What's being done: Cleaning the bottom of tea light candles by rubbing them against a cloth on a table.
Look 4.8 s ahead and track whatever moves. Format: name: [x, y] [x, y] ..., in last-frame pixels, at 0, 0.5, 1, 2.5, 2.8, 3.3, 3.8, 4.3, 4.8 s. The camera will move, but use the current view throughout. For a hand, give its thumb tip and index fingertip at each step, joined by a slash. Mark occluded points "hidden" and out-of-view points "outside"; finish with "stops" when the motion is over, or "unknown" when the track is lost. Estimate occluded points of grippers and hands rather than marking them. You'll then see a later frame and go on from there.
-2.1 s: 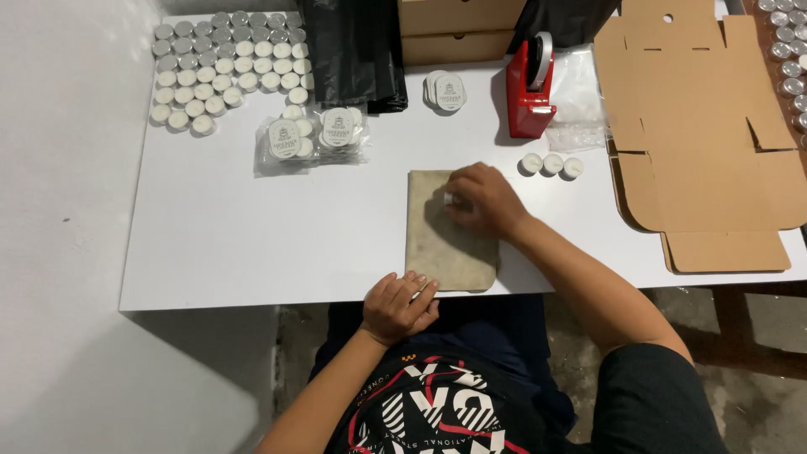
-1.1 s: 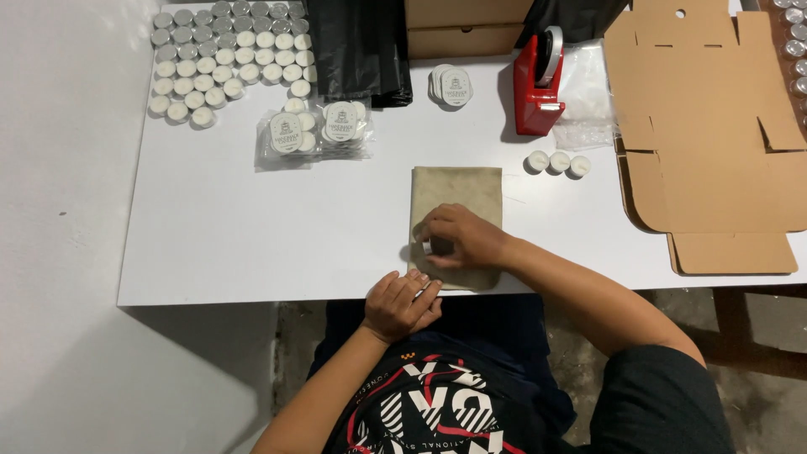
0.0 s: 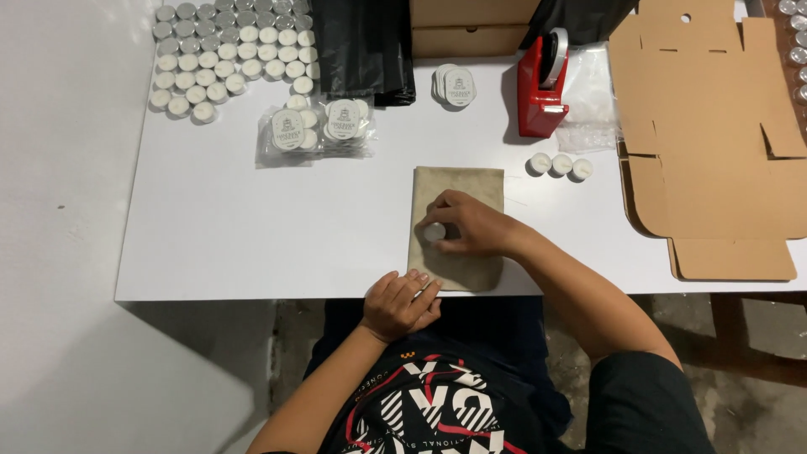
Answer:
white tea light candle: [434, 232] [436, 233] [437, 234] [602, 173] stops
white tea light candle: [203, 112] [203, 112] [203, 112] [203, 112] hidden hidden hidden [352, 227] [339, 228]
white tea light candle: [179, 106] [179, 106] [179, 106] [179, 106] [181, 131] [183, 174] [321, 220] hidden hidden
white tea light candle: [195, 95] [195, 95] [195, 95] [195, 95] [199, 118] [204, 158] [346, 213] [352, 208] [352, 208]
white tea light candle: [217, 92] [217, 92] [217, 92] [217, 92] [215, 98] [225, 154] [368, 219] stops
left hand: [441, 298]/[437, 285] [441, 297]/[437, 284] [441, 296]/[438, 284] [246, 136]/[231, 112] [226, 121]/[205, 95] [257, 189]/[219, 160] [391, 271]/[360, 220] [374, 227]/[341, 187] [352, 232]/[336, 195]
right hand: [432, 247]/[426, 226] [426, 253]/[426, 220] [432, 244]/[432, 223] [467, 252]/[474, 217] stops

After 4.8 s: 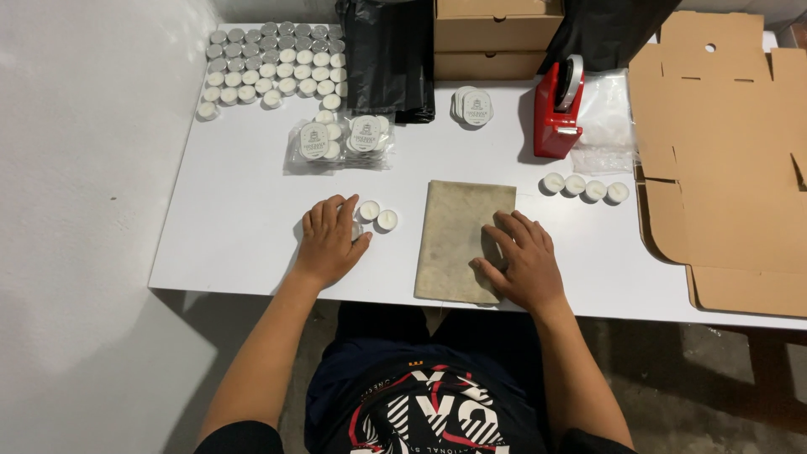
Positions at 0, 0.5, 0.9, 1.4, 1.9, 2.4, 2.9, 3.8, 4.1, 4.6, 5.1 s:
white tea light candle: [356, 231] [349, 224] [430, 235] [471, 244] [470, 256] hidden hidden [468, 205] [458, 200] [444, 210] [457, 203]
white tea light candle: hidden hidden hidden [454, 225] [453, 225] [453, 224] [395, 197] stops
left hand: [367, 236]/[356, 200] [353, 228]/[339, 221] [436, 243]/[420, 225] [461, 277]/[453, 240] [474, 326]/[466, 292] [476, 323]/[468, 291] [473, 323]/[465, 293] [468, 320]/[476, 291] [468, 317]/[478, 290] [464, 316]/[477, 290] [462, 314]/[471, 293]
right hand: [477, 261]/[486, 231] [477, 260]/[486, 230] [477, 260]/[485, 230] [479, 265]/[488, 226] [470, 272]/[467, 246] [461, 243]/[464, 214] [417, 213]/[396, 178] [469, 215]/[462, 197] [457, 212]/[448, 194] [443, 222]/[434, 203] [422, 262]/[415, 245]

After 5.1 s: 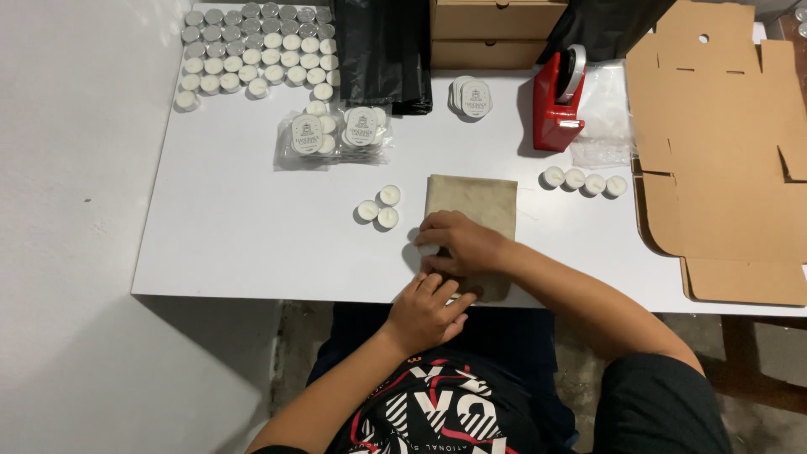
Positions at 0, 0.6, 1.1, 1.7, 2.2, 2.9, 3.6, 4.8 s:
white tea light candle: [456, 199] [471, 190] [474, 216] [480, 229] [505, 199] [497, 193] [456, 235] [456, 233]
right hand: [422, 261]/[414, 244] [469, 200]/[463, 184] [470, 226]/[466, 210] [478, 236]/[470, 220] [501, 207]/[493, 191] [488, 211]/[477, 194] [458, 243]/[447, 231] [453, 244]/[455, 220]

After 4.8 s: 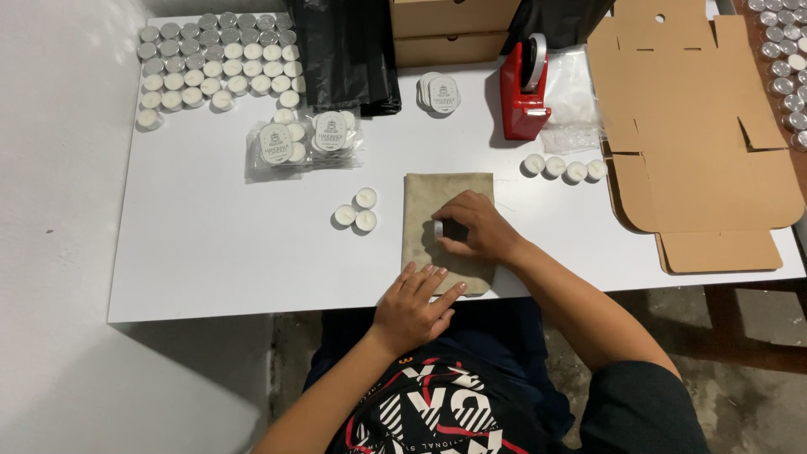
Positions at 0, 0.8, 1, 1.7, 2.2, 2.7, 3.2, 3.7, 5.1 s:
white tea light candle: [438, 230] [438, 220] [434, 222] [437, 228] [452, 192] [487, 225] [449, 227] [445, 228] [509, 166]
right hand: [436, 241]/[436, 217] [441, 219]/[435, 208] [433, 234]/[434, 210] [439, 240]/[435, 217] [449, 200]/[447, 180] [503, 235]/[483, 195] [449, 248]/[443, 206] [438, 253]/[434, 211] [509, 177]/[515, 161]

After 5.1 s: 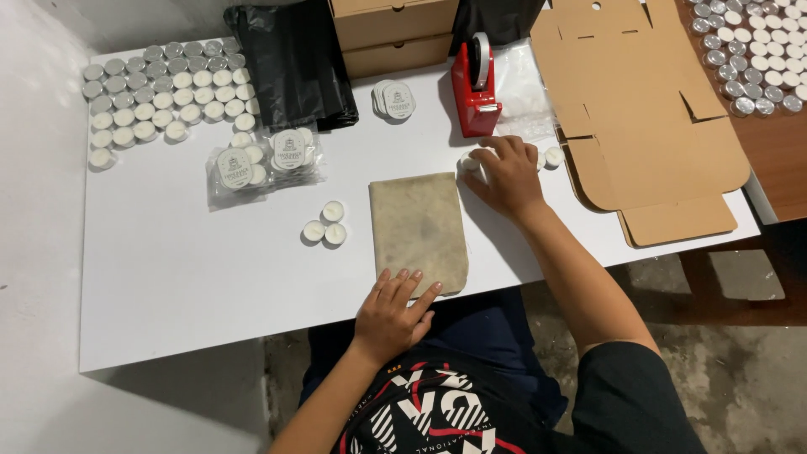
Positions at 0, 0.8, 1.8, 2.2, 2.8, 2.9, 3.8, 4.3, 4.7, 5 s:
white tea light candle: [314, 231] [314, 231] [314, 231] [405, 249] [400, 262] [400, 260] [400, 213] [391, 188] [411, 184] [407, 211]
left hand: [434, 310]/[440, 284] [434, 310]/[442, 284] [320, 238]/[319, 216] [415, 268]/[408, 228] [414, 307]/[396, 291] [414, 307]/[398, 288] stops
right hand: [470, 173]/[473, 157] [537, 166]/[549, 150] [487, 211]/[491, 191] [484, 216]/[486, 195] [399, 273]/[388, 254] [402, 264]/[392, 247] [402, 223]/[395, 207] [392, 196]/[384, 178] [423, 184]/[410, 169] [410, 220]/[405, 196]

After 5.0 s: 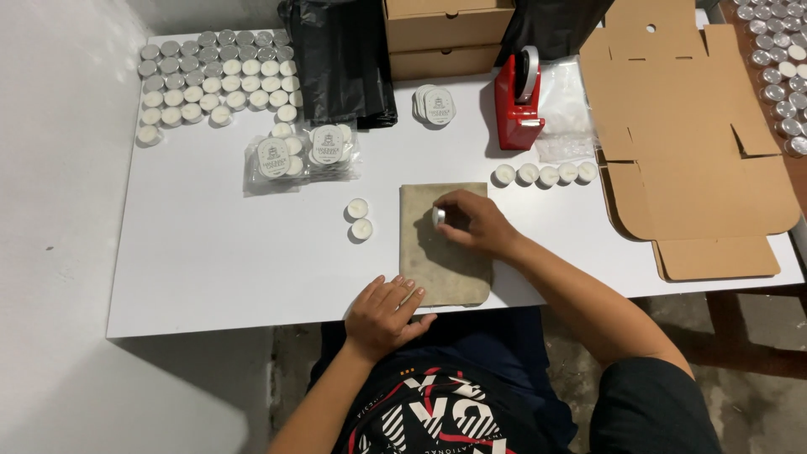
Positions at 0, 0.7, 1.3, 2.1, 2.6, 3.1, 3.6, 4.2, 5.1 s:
white tea light candle: [438, 218] [433, 228] [432, 226] [429, 241] [431, 208] [436, 218] [429, 242] [443, 201] [444, 198]
right hand: [440, 227]/[437, 203] [435, 225]/[429, 216] [433, 230]/[427, 216] [429, 255]/[426, 232] [433, 219]/[433, 197] [430, 232]/[432, 211] [423, 255]/[424, 236] [444, 217]/[444, 189] [444, 209]/[444, 188]

